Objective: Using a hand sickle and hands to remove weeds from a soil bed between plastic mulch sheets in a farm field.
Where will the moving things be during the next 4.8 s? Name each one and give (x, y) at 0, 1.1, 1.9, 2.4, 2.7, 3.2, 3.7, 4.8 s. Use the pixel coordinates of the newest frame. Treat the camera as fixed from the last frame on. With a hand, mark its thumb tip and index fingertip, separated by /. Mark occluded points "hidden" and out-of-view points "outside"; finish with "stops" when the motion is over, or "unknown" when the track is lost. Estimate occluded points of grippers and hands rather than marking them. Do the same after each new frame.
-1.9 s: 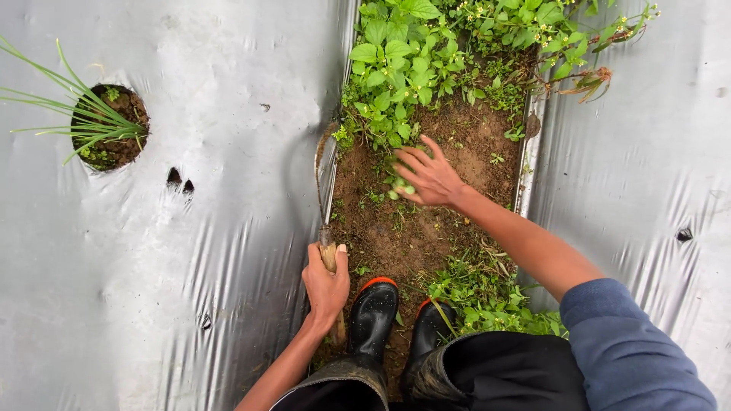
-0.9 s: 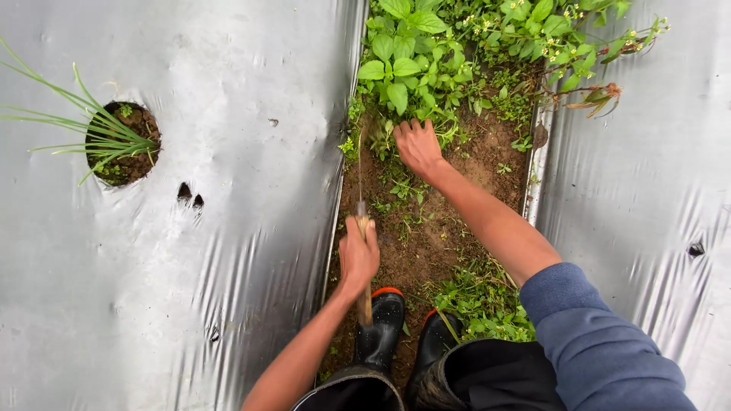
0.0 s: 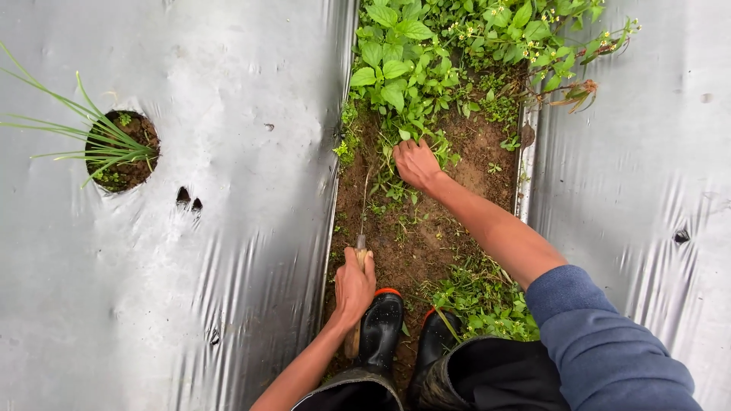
hand sickle with wooden handle: (361, 243) (359, 241) (362, 225) (364, 220) (360, 207) (356, 171) (284, 112) (374, 184)
bunch of leafy green weeds: (420, 148) (470, 185) (470, 185) (479, 187) (477, 179) (473, 196) hidden hidden
left hand: (370, 258)/(365, 263) (371, 256)/(365, 260) (371, 236)/(366, 241) (372, 231)/(367, 235) (371, 220)/(366, 226) (371, 186)/(365, 193) (308, 132)/(301, 139) (381, 186)/(381, 203)
right hand: (397, 155)/(402, 155) (425, 206)/(413, 175) (413, 200)/(408, 194) (459, 214)/(444, 205) (478, 204)/(464, 190) (475, 183)/(481, 166) (361, 132)/(345, 88) (396, 111)/(397, 112)

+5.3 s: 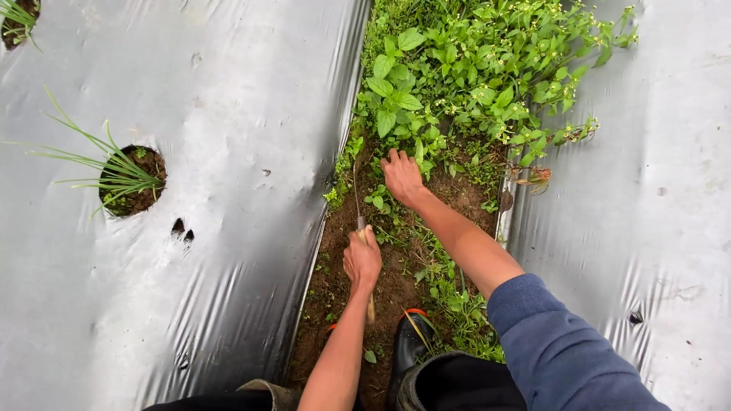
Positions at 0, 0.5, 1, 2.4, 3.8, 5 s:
hand sickle with wooden handle: (361, 226) (360, 245) (367, 239) (378, 221) (385, 254) (369, 269)
clump of small green weeds: (380, 200) (380, 200) (380, 200) (393, 193) (390, 208) (388, 225)
left hand: (370, 229)/(367, 244) (368, 253)/(366, 261) (378, 243)/(375, 256) (386, 225)/(380, 234) (397, 260)/(391, 269) (378, 273)/(375, 281)
right hand: (387, 169)/(386, 168) (376, 188)/(400, 179) (393, 182)/(400, 183) (433, 228)/(435, 226) (431, 231)/(436, 227) (428, 231)/(433, 230)

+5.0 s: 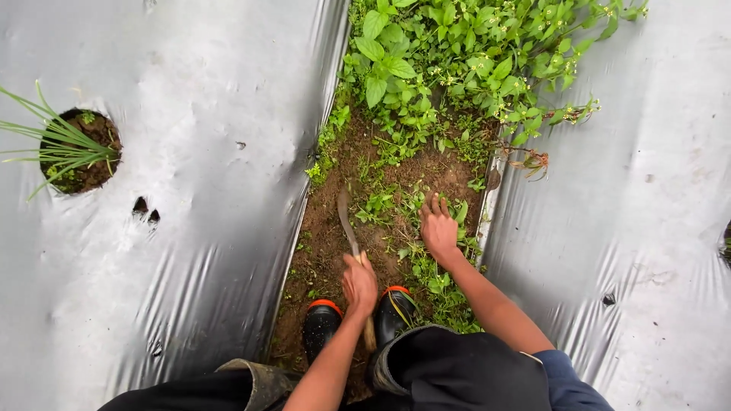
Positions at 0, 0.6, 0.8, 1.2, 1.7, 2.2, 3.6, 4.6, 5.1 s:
hand sickle with wooden handle: (356, 251) (356, 260) (337, 250) (346, 262) (347, 245) (352, 251) (355, 252) (345, 248) (344, 272)
clump of small green weeds: (377, 204) (383, 203) (381, 205) (381, 205) (381, 205) (381, 205) (430, 237) (423, 230) hidden
left hand: (366, 255)/(362, 263) (363, 269)/(355, 272) (343, 261)/(340, 262) (354, 273)/(347, 275) (358, 249)/(353, 257) (360, 257)/(353, 262) (366, 257)/(358, 265) (353, 258)/(349, 259) (354, 278)/(349, 284)
right hand: (418, 212)/(422, 211) (420, 214)/(425, 210) (419, 212)/(423, 210) (419, 213)/(424, 211) (421, 213)/(425, 209) (423, 214)/(427, 211) (427, 265)/(444, 241) (423, 258)/(441, 239) (369, 221)/(384, 212)

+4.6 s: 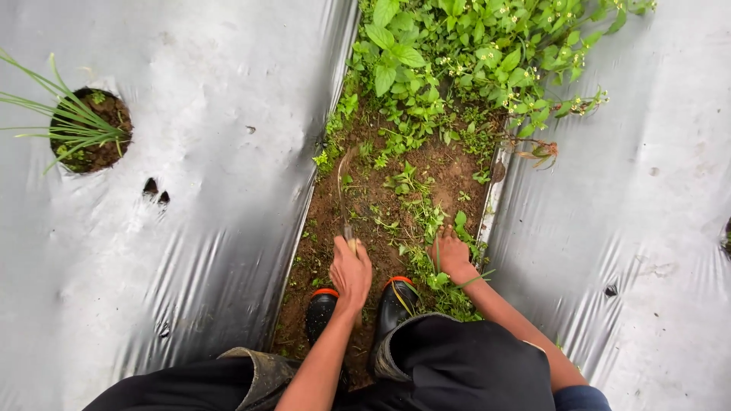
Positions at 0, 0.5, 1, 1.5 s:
hand sickle with wooden handle: (348, 234) (346, 259) (351, 266) (350, 276)
left hand: (356, 244)/(351, 245) (356, 265)/(351, 271) (354, 269)/(339, 269) (355, 280)/(352, 291)
right hand: (425, 247)/(442, 229) (372, 209)/(387, 200) (381, 215)/(384, 216) (388, 208)/(387, 216)

